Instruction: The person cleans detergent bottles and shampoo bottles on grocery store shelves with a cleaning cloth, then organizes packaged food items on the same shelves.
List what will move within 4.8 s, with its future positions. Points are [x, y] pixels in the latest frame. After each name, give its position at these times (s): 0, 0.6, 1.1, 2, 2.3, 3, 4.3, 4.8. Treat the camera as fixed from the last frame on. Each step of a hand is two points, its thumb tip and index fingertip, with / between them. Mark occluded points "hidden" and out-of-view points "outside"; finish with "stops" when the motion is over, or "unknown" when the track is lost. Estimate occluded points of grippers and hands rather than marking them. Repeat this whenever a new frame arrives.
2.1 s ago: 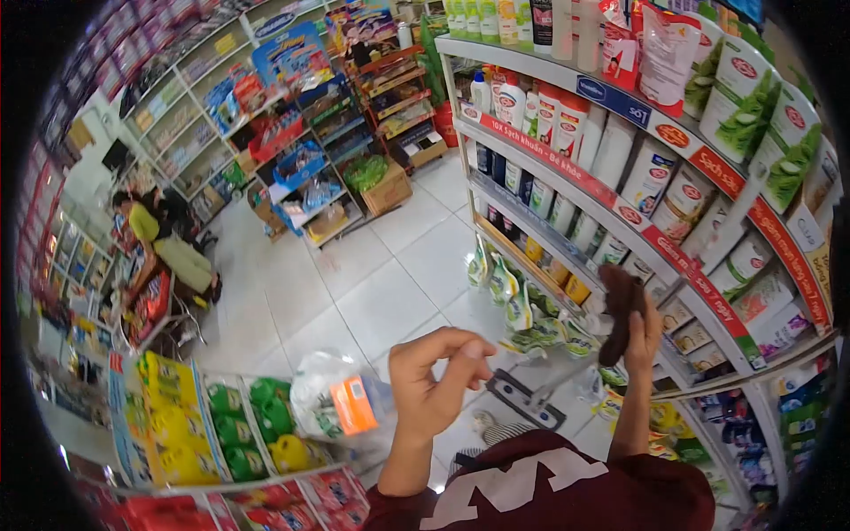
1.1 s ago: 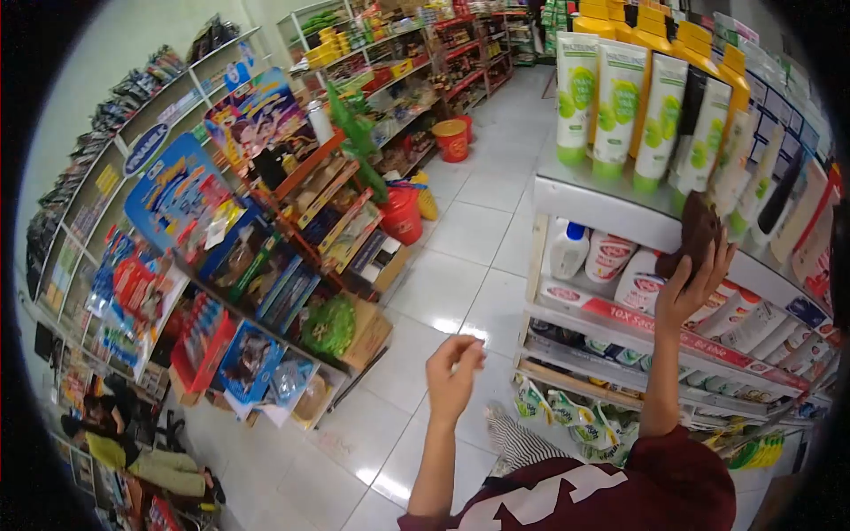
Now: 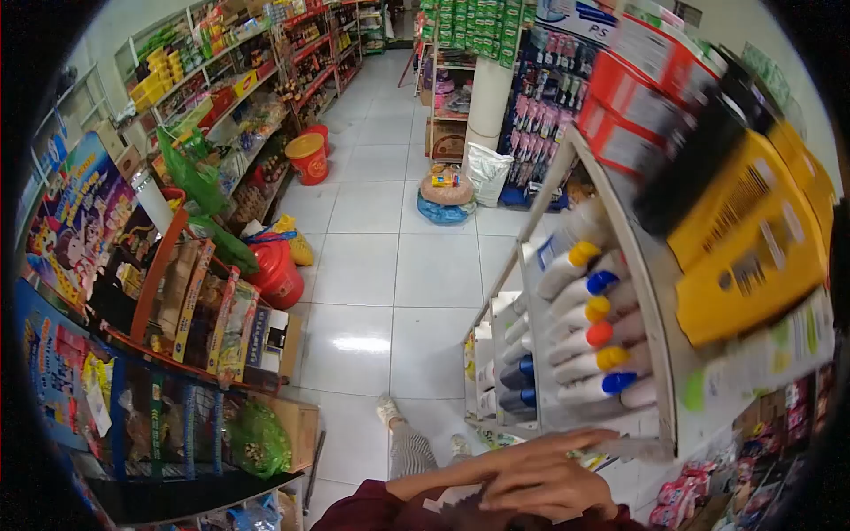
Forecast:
brown cleaning cloth: hidden hidden hidden hidden [282, 37] [249, 87] stops
left hand: [580, 459]/[609, 440] [146, 172]/[108, 142] [230, 44]/[208, 28] [223, 46]/[212, 44] [228, 71]/[227, 68] [220, 94]/[219, 98] stops
right hand: [506, 494]/[489, 470] [324, 250]/[323, 245] [305, 118]/[305, 126] [274, 46]/[275, 46] [279, 32]/[281, 33] [251, 89]/[250, 87] stops

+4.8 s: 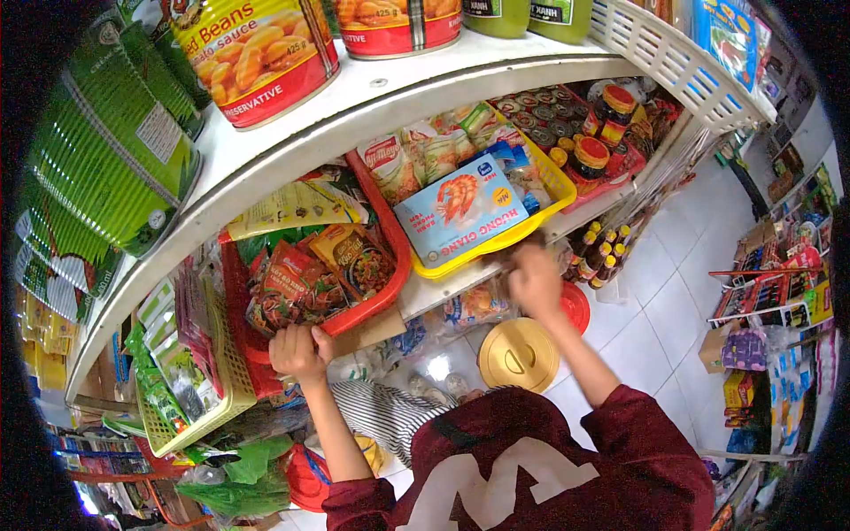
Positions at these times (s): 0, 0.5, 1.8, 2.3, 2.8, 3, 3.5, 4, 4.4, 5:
brown cleaning cloth: [523, 248] [484, 267] [428, 292] [562, 239] [457, 281] [530, 247] [422, 300] [557, 234] [493, 260] [553, 228]
right hand: [521, 271]/[520, 256] [471, 290]/[474, 282] [440, 318]/[429, 303] [561, 240]/[569, 234] [450, 293]/[460, 290] [532, 237]/[539, 236] [419, 303]/[423, 298] [566, 218]/[575, 210] [485, 266]/[499, 262] [570, 211]/[584, 205]

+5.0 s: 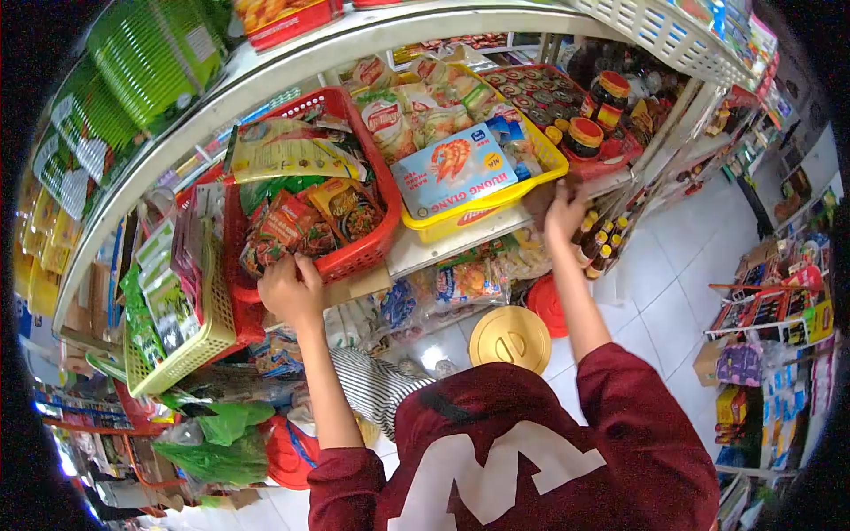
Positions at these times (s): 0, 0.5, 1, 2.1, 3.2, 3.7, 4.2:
brown cleaning cloth: [545, 199] [503, 230] [434, 255] [463, 234] [491, 174] [513, 156] [512, 160]
left hand: [298, 254]/[297, 264] [301, 256]/[299, 266] [300, 255]/[297, 261] [298, 258]/[296, 269] [303, 265]/[296, 268] [284, 512]/outside unknown
right hand: [561, 183]/[576, 180] [516, 208]/[519, 198] [447, 232]/[454, 225] [483, 217]/[486, 212] [502, 183]/[506, 168] [520, 161]/[523, 151] [521, 165]/[525, 154]

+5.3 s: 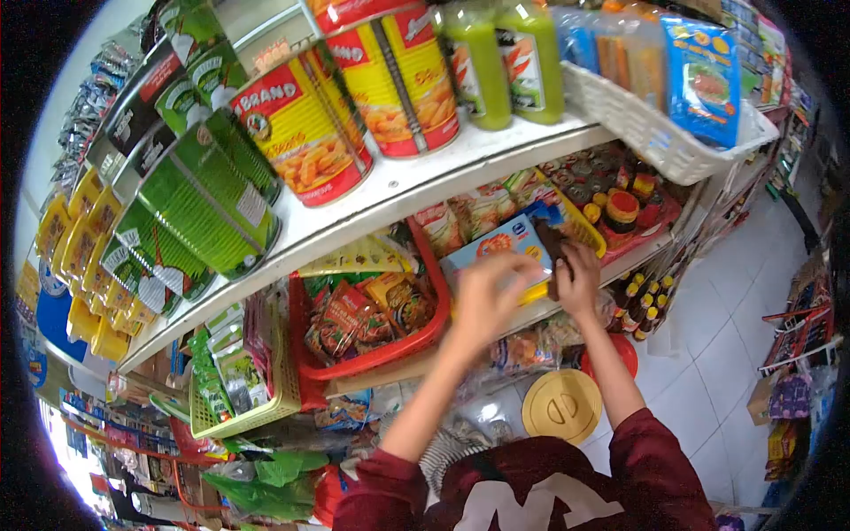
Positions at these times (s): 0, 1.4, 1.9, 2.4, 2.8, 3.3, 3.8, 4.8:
brown cleaning cloth: [552, 250] [557, 263] [511, 333] [516, 480] [555, 371] [550, 380] [556, 381] [606, 452]
light blue Huong Giang shrimp cracker box: [497, 256] [482, 273] [521, 389] [453, 354] [522, 388] [499, 357] [523, 378] [568, 386]
left hand: [532, 278]/[534, 269] [472, 261]/[449, 248] [504, 367]/[493, 355] [377, 360]/[411, 341] [520, 390]/[495, 377] [503, 393]/[477, 346] [514, 407]/[528, 360] [544, 410]/[527, 348]
right hand: [561, 263]/[565, 247] [576, 261]/[578, 259] [509, 360]/[513, 323] [530, 464]/[517, 468] [551, 387]/[570, 339] [536, 412]/[552, 375] [551, 399]/[550, 358] [588, 451]/[574, 402]

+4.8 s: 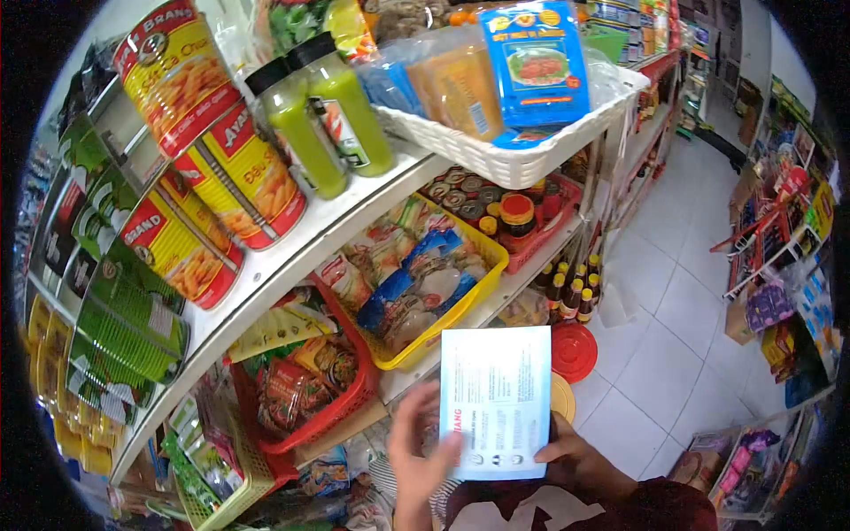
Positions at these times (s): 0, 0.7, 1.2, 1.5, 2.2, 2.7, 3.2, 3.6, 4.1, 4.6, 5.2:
brown cleaning cloth: [558, 451] [500, 308] [514, 281] [515, 282] [430, 387] [478, 346] [387, 424] [451, 443] [411, 280] stops
light blue Huong Giang shrimp cracker box: [495, 402] [346, 436] [368, 412] [379, 449] [424, 415] [449, 409] [404, 464] [297, 358] [305, 382] stops
dark blue shrimp cracker packet: [422, 287] [422, 287] [422, 287] [422, 287] [422, 287] [422, 287] [422, 287] [422, 287] [422, 287] [422, 287] [406, 302]
left hand: [468, 435]/[434, 382] [339, 420]/[348, 388] [330, 428]/[343, 394] [344, 470]/[356, 433] [418, 460]/[424, 420] [454, 475]/[399, 402] [389, 467]/[351, 431] [322, 393]/[304, 358] [285, 390]/[294, 386] [280, 392]/[283, 385] [279, 390]/[279, 384]
right hand: [534, 458]/[512, 414] [494, 309]/[502, 297] [510, 286]/[530, 261] [517, 286]/[550, 269] [439, 439]/[426, 382] [475, 402]/[450, 391] [425, 467]/[407, 436] [452, 439]/[447, 424] [407, 275]/[418, 272] [399, 291]/[407, 269] [404, 288]/[402, 261]

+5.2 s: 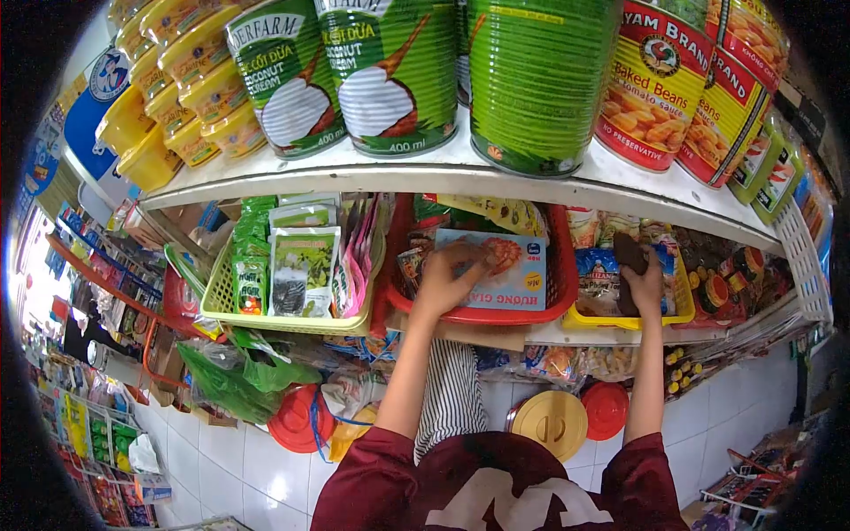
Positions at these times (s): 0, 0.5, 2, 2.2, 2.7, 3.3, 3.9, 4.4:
brown cleaning cloth: [630, 265] [705, 403] hidden hidden hidden hidden [608, 345] [612, 358]
dark blue shrimp cracker packet: [611, 279] [622, 440] [616, 358] [597, 369] [592, 361] [565, 401] [597, 416] [593, 391]
left hand: [485, 261]/[486, 254] [586, 428]/[596, 339] [544, 469]/[585, 401] [557, 438]/[590, 377] [587, 414]/[602, 364] [543, 450]/[567, 413] [577, 462]/[598, 421] [573, 427]/[572, 373]
right hand: [625, 269]/[639, 248] [694, 407]/[718, 362] [582, 382]/[591, 358] [580, 388]/[589, 364] [583, 403]/[593, 379] [574, 416]/[584, 392] [596, 391]/[599, 375] [595, 403]/[593, 387]

